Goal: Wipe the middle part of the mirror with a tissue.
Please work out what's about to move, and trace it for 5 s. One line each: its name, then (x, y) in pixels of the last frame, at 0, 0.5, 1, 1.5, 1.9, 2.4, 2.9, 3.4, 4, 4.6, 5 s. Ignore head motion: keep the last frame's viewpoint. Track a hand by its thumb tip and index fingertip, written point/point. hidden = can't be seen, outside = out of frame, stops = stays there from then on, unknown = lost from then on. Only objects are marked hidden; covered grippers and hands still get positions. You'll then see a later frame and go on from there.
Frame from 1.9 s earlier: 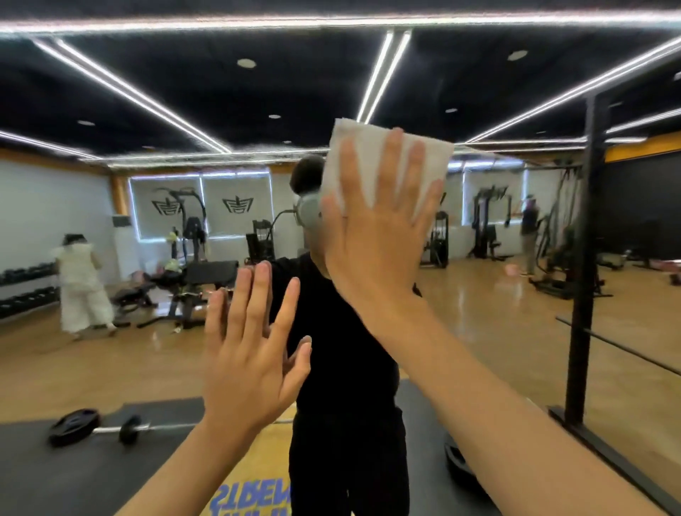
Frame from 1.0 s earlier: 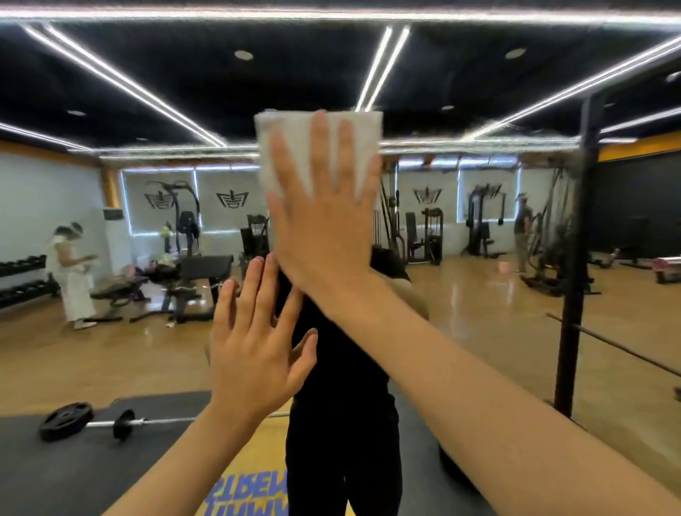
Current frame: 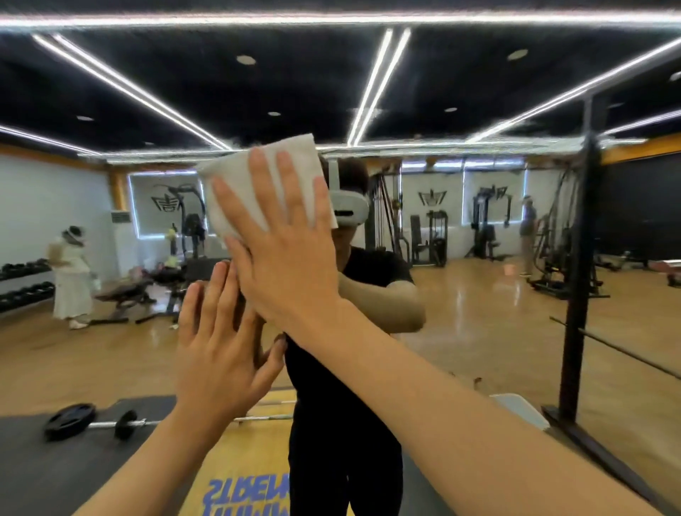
folded white tissue: (267, 191) (544, 207) (355, 312) (352, 301) (369, 207) (399, 221) (427, 217) (419, 194) (378, 251) (430, 311) (496, 196)
right hand: (232, 236)/(225, 175) (499, 221)/(524, 169) (332, 354)/(321, 305) (322, 334)/(324, 285) (328, 228)/(341, 173) (362, 242)/(373, 189) (390, 236)/(404, 183) (383, 215)/(397, 161) (344, 277)/(351, 225) (398, 338)/(402, 291) (458, 215)/(474, 163)

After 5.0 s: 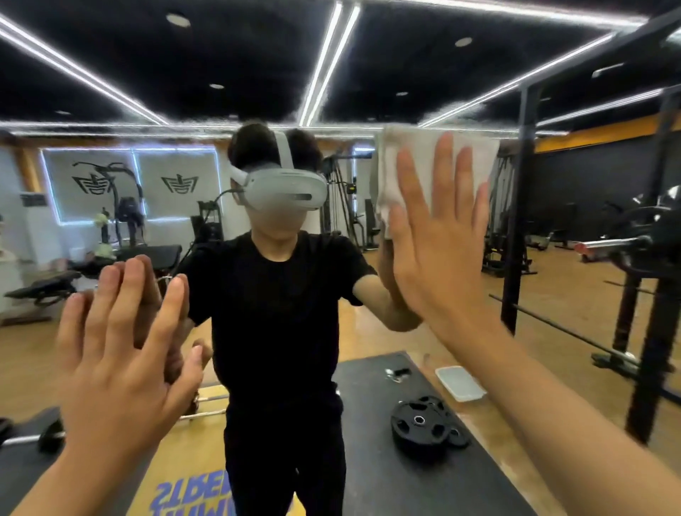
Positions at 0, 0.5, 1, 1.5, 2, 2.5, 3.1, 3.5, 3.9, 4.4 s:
folded white tissue: (438, 183) (504, 199) (467, 196) (405, 191) (195, 187) (524, 223) (576, 199) (540, 148) (528, 141) (529, 160)
left hand: (192, 337)/(172, 272) (194, 344)/(165, 278) (194, 333)/(175, 272) (192, 331)/(170, 274) (189, 331)/(160, 274) (206, 325)/(157, 286) (394, 303)/(386, 239) (396, 298)/(384, 240) (388, 303)/(377, 241) (395, 301)/(382, 241)
right hand: (400, 203)/(416, 145) (470, 214)/(489, 160) (428, 207)/(451, 152) (376, 221)/(378, 161) (183, 238)/(161, 175) (486, 239)/(499, 187) (540, 215)/(556, 162) (496, 153)/(526, 96) (505, 171)/(507, 114) (489, 172)/(511, 113)

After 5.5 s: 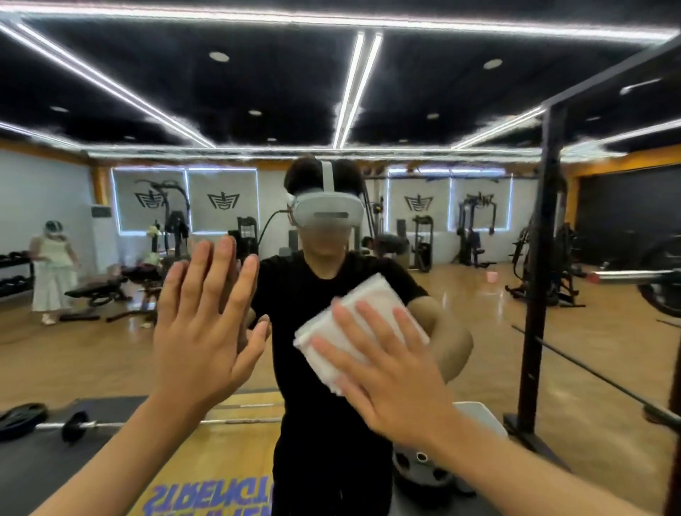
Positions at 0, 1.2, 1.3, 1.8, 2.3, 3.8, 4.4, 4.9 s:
folded white tissue: (361, 333) (459, 189) (466, 187) (501, 198) (522, 233) (374, 284) (439, 359) (391, 264)
left hand: (261, 310)/(244, 251) (258, 311)/(254, 255) (258, 310)/(254, 254) (258, 312)/(257, 254) (258, 312)/(255, 255) (252, 306)/(234, 250) (245, 307)/(233, 252) (255, 311)/(249, 254)
right hand: (342, 371)/(321, 326) (425, 207)/(429, 153) (429, 200)/(442, 144) (466, 210)/(480, 157) (483, 241)/(502, 189) (354, 316)/(344, 267) (419, 376)/(404, 330) (376, 300)/(361, 252)

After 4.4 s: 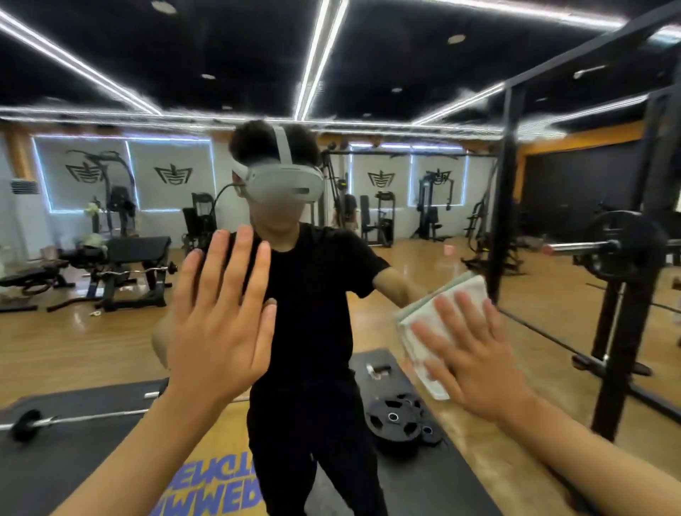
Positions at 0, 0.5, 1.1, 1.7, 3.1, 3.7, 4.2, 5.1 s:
folded white tissue: (449, 333) (409, 246) (550, 230) (617, 139) outside (519, 280) (532, 304) (626, 240)
left hand: (266, 294)/(253, 238) (278, 298)/(270, 240) (464, 289)/(461, 231) (462, 285)/(454, 233) stops
right hand: (428, 349)/(416, 308) (394, 281)/(381, 235) (527, 257)/(527, 210) (580, 143)/(609, 97) (658, 192)/(678, 151) (506, 311)/(497, 271) (518, 333)/(510, 296) (592, 252)/(611, 210)

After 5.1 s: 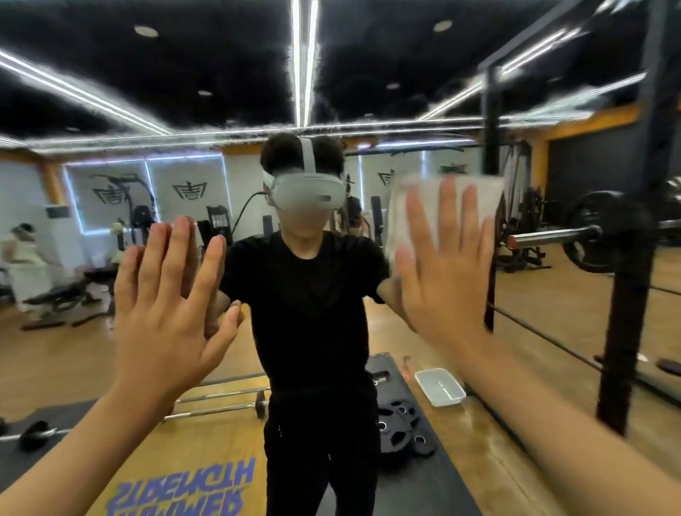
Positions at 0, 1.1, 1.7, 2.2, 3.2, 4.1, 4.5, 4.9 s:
folded white tissue: (444, 227) (543, 171) (365, 167) (364, 127) (314, 326) (440, 172) (273, 142) (531, 168)
left hand: (233, 296)/(209, 233) (235, 299)/(211, 233) (233, 294)/(212, 234) (229, 291)/(210, 231) (215, 289)/(206, 233) (221, 292)/(211, 236) (221, 288)/(210, 234) (227, 286)/(206, 232)
right hand: (408, 243)/(423, 191) (507, 179)/(531, 131) (325, 189)/(334, 129) (322, 142)/(340, 81) (303, 361)/(287, 318) (409, 205)/(409, 146) (238, 169)/(239, 102) (489, 187)/(504, 134)

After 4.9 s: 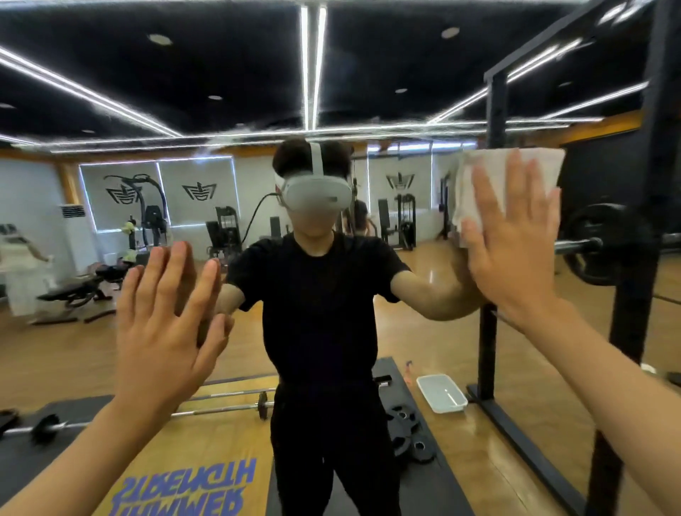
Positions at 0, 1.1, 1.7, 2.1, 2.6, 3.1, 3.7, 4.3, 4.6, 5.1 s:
folded white tissue: (508, 199) (503, 155) outside (471, 191) (524, 294) (516, 301) (536, 251) (619, 180) (563, 345) (609, 347)
left hand: (221, 305)/(203, 255) (429, 294)/(425, 245) (430, 296)/(425, 245) (431, 295)/(427, 243) (426, 294)/(423, 244) (427, 290)/(423, 244) (429, 291)/(424, 245) stops
right hand: (468, 216)/(483, 165) (468, 172)/(484, 118) (673, 168)/outside (457, 222)/(450, 175) (505, 319)/(497, 276) (504, 325)/(490, 288) (523, 274)/(510, 232) (584, 193)/(604, 146) (548, 366)/(539, 328) (583, 361)/(579, 321)

